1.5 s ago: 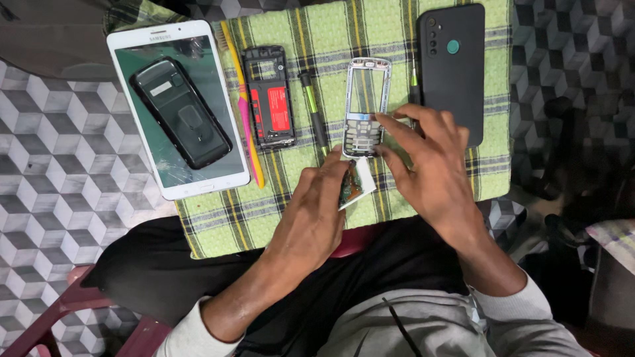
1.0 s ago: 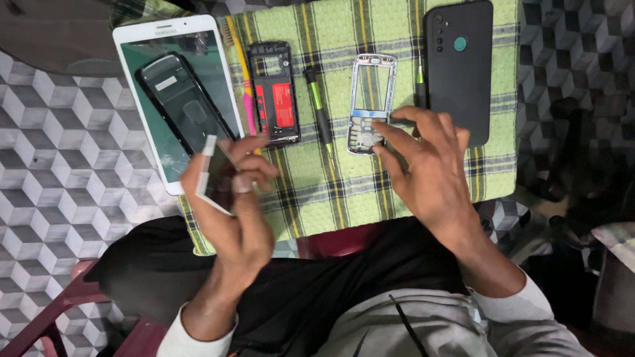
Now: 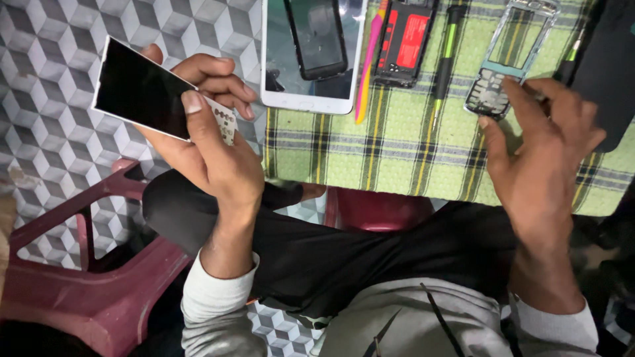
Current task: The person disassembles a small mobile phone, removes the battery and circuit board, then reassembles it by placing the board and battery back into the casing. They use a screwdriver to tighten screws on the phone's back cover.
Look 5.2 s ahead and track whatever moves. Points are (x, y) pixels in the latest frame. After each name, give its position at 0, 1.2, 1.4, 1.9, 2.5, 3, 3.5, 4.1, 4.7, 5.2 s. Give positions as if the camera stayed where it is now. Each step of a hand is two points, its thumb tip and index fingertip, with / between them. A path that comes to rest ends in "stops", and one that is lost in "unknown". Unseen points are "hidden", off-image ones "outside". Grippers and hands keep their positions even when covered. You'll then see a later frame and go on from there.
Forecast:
phone circuit board with screen: (165, 99) (261, 68) (343, 84) (422, 102) (425, 133) (431, 152) (424, 157) (430, 161) (429, 162) (436, 162)
black phone housing with red label: (405, 38) (405, 38) (405, 38) (405, 38) (405, 38) (405, 38) (405, 38) (405, 38) (405, 38) (421, 1)
black phone back cover: (317, 28) (317, 28) (317, 28) (317, 28) (317, 28) (317, 28) outside outside stops
left hand: (191, 96)/(154, 61) (276, 63)/(276, 30) (360, 90)/(363, 54) (412, 106)/(414, 57) (405, 145)/(402, 124) (352, 95)/(347, 85) (361, 56)/(316, 8) (398, 72)/(393, 44) (384, 76)/(392, 45) (439, 71)/(422, 34)
right hand: (487, 130)/(512, 98) (404, 198)/(406, 194) (397, 212)/(400, 204) (437, 120)/(455, 73) (443, 143)/(433, 127) (438, 162)/(433, 150) (431, 163)/(427, 153) (434, 167)/(432, 160) (432, 167)/(429, 158) (440, 166)/(439, 158)

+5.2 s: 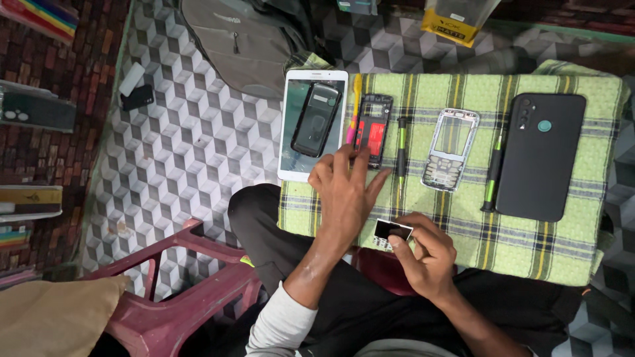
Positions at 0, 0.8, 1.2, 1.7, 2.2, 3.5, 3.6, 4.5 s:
black phone housing with red label: (373, 130) (312, 138) (301, 162) (388, 119) (385, 111) stops
left hand: (386, 170)/(368, 149) (286, 175)/(300, 182) (281, 197)/(295, 204) (380, 156)/(374, 144) (391, 150)/(379, 136) (215, 197)/(206, 193) (239, 206)/(223, 197) (286, 205)/(275, 211)

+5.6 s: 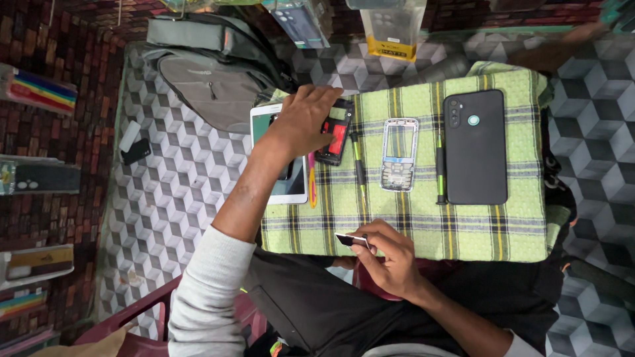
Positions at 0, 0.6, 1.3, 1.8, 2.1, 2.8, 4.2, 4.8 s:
black phone housing with red label: (335, 133) (328, 147) (192, 223) (208, 249) (205, 248) (205, 242) (185, 250) (263, 212)
left hand: (326, 141)/(337, 88) (324, 151)/(324, 128) (187, 244)/(176, 227) (205, 272)/(200, 249) (205, 269)/(197, 248) (206, 268)/(199, 242) (178, 254)/(170, 249) (253, 213)/(227, 183)

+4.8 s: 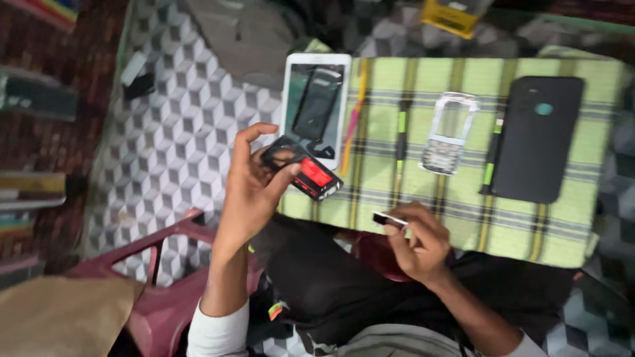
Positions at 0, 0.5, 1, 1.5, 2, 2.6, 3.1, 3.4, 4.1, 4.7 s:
phone circuit board with screen: (390, 220) (388, 224) (389, 223) (389, 220) (420, 221) (427, 200) (414, 202) (393, 192) (396, 220) (403, 214)
black phone housing with red label: (303, 169) (382, 126) (383, 127) (377, 119) stops
left hand: (297, 167)/(275, 130) (387, 116)/(388, 80) (379, 119)/(379, 87) (376, 173)/(367, 141) (337, 154)/(332, 145) (407, 209)/(405, 180) (399, 203)/(398, 193) (383, 189)/(390, 179) (393, 221)/(392, 203) (396, 214)/(400, 204)
right hand: (391, 224)/(394, 222) (388, 224)/(388, 220) (389, 224)/(389, 218) (387, 222)/(393, 223) (422, 223)/(424, 215) (432, 212)/(433, 192) (418, 214)/(415, 192) (415, 215)/(417, 188) (414, 227)/(418, 224) (410, 228)/(421, 196)

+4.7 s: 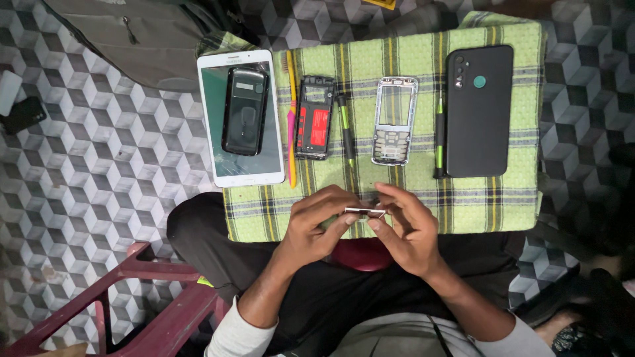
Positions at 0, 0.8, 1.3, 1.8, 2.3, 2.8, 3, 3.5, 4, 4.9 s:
phone circuit board with screen: (364, 211) (374, 230) (374, 236) (379, 236) (387, 227) (409, 158) (406, 139) (397, 116) (421, 106) (432, 112)
left hand: (357, 215)/(358, 204) (380, 255)/(384, 253) (373, 254)/(372, 252) (370, 258)/(362, 251) (377, 231)/(365, 220) (398, 150)/(393, 142) (387, 129)/(391, 115) (378, 114)/(384, 85) (364, 126)/(367, 110) (388, 134)/(384, 119)
right hand: (374, 223)/(379, 187) (391, 232)/(399, 235) (389, 244)/(396, 245) (396, 238)/(402, 245) (396, 232)/(405, 214) (432, 156)/(434, 136) (425, 131)/(424, 115) (415, 100)/(414, 92) (445, 91)/(443, 82) (456, 99)/(458, 87)

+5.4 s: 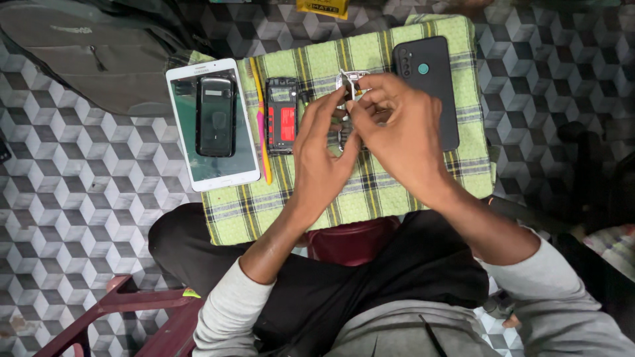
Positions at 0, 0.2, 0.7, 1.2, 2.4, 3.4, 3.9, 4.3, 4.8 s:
phone circuit board with screen: (347, 97) (343, 91) (341, 100) (356, 107) (358, 112) stops
left hand: (356, 132)/(341, 86) (348, 133)/(335, 90) (333, 115)/(322, 86) (346, 118)/(342, 94) (352, 127)/(345, 88) (352, 129)/(344, 92) (345, 122)/(342, 93) (346, 135)/(344, 104) (346, 139)/(346, 110)
right hand: (354, 106)/(361, 82) (349, 107)/(352, 78) (355, 107)/(367, 71) (366, 109)/(362, 99) (370, 112)/(368, 90) (369, 112)/(368, 95) (368, 116)/(368, 95) (369, 122)/(372, 88) (367, 131)/(363, 102)

